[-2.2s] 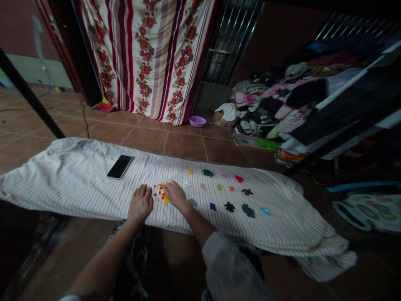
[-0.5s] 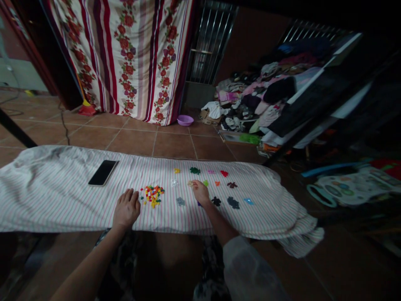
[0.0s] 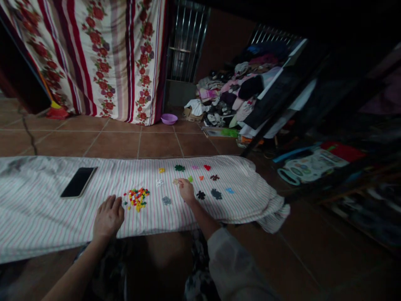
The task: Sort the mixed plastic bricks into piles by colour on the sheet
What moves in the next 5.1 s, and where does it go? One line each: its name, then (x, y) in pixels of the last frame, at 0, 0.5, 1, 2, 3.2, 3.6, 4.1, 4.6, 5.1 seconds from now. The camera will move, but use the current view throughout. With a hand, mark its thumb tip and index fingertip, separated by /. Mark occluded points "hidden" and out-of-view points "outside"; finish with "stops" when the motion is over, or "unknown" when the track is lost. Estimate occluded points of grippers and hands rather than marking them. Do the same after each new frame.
small yellow brick: hidden hidden hidden (146, 193) (162, 176) (165, 171) (164, 171) (163, 171) hidden
right hand: (182, 185)/(176, 182) (182, 187)/(174, 184) (181, 186)/(174, 183) (150, 195)/(146, 194) (163, 180)/(160, 178) (165, 173)/(164, 171) (166, 174)/(163, 171) (165, 176)/(159, 174) (155, 184)/(150, 184)

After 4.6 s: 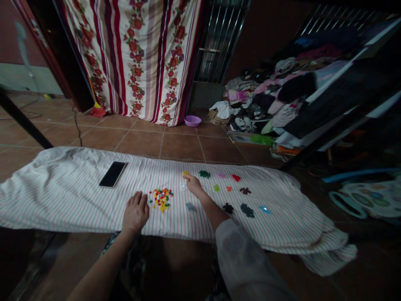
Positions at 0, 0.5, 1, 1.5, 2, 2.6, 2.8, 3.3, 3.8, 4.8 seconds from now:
small orange brick: hidden hidden hidden (171, 194) (181, 194) (230, 191) (229, 191) (228, 190) (229, 191) hidden
right hand: (188, 181)/(182, 177) (179, 188)/(173, 187) (173, 197)/(170, 196) (172, 198)/(171, 198) (182, 195)/(180, 195) (232, 194)/(227, 190) (231, 195)/(226, 190) (231, 195)/(225, 192) (206, 189)/(200, 186) (170, 195)/(168, 193)

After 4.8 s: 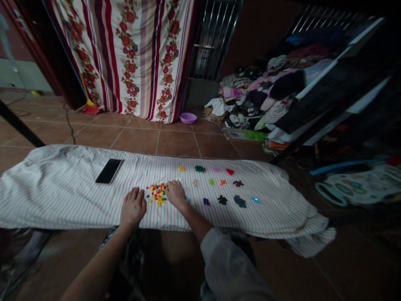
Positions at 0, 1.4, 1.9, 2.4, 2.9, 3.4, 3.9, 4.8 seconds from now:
small dark blue brick: (166, 187) (207, 200) (208, 202) (208, 203) (207, 202) (207, 202) hidden hidden
left hand: (142, 199)/(144, 191) (142, 199)/(143, 192) (142, 200)/(142, 192) (142, 201)/(143, 192) (142, 200)/(143, 192) (143, 200)/(142, 193) (150, 205)/(151, 195) (158, 208)/(162, 197)
right hand: (167, 189)/(165, 188) (211, 201)/(207, 198) (213, 205)/(207, 202) (211, 207)/(206, 200) (213, 205)/(208, 198) (214, 206)/(210, 199) (216, 207)/(211, 200) (216, 208)/(212, 202)

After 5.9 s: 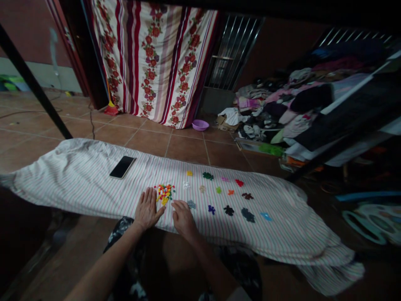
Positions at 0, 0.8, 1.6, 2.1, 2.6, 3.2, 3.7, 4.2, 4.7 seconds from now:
small light blue brick: hidden hidden (167, 191) (181, 194) (207, 198) (270, 220) stops
right hand: (176, 212)/(170, 204) (166, 191)/(163, 188) (167, 193)/(166, 192) (181, 195)/(178, 195) (206, 199)/(203, 198) (273, 225)/(270, 220) (274, 227)/(269, 221) (270, 230)/(264, 222) (267, 228)/(260, 217)

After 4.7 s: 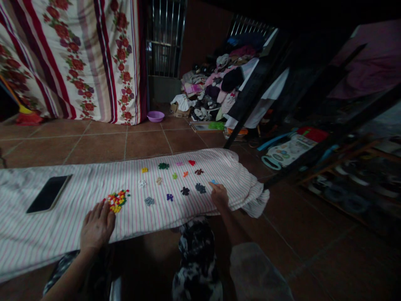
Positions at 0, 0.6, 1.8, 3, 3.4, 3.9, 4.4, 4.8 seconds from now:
small dark green brick: hidden hidden (121, 198) (129, 195) (164, 171) (166, 166) stops
right hand: (215, 191)/(209, 184) (220, 190)/(215, 186) (128, 202)/(125, 200) (135, 197)/(133, 196) (166, 173)/(164, 172) (170, 168)/(167, 165) stops

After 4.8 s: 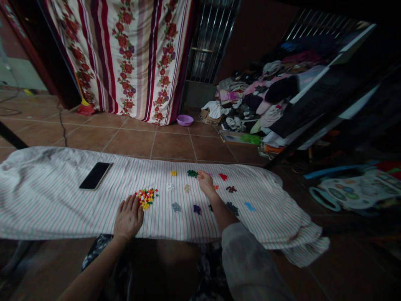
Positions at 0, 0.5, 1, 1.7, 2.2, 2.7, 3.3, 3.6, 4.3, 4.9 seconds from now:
small dark green brick: (157, 195) (157, 195) (157, 195) (158, 197) (187, 180) (196, 176) (197, 175) (194, 174) hidden hidden
right hand: (198, 177)/(196, 172) (193, 182)/(189, 178) (164, 196)/(160, 194) (159, 200)/(157, 198) (190, 183)/(186, 181) (199, 179)/(195, 177) (200, 179)/(195, 177) (197, 178)/(192, 177) (156, 198)/(151, 196) (156, 196)/(152, 195)

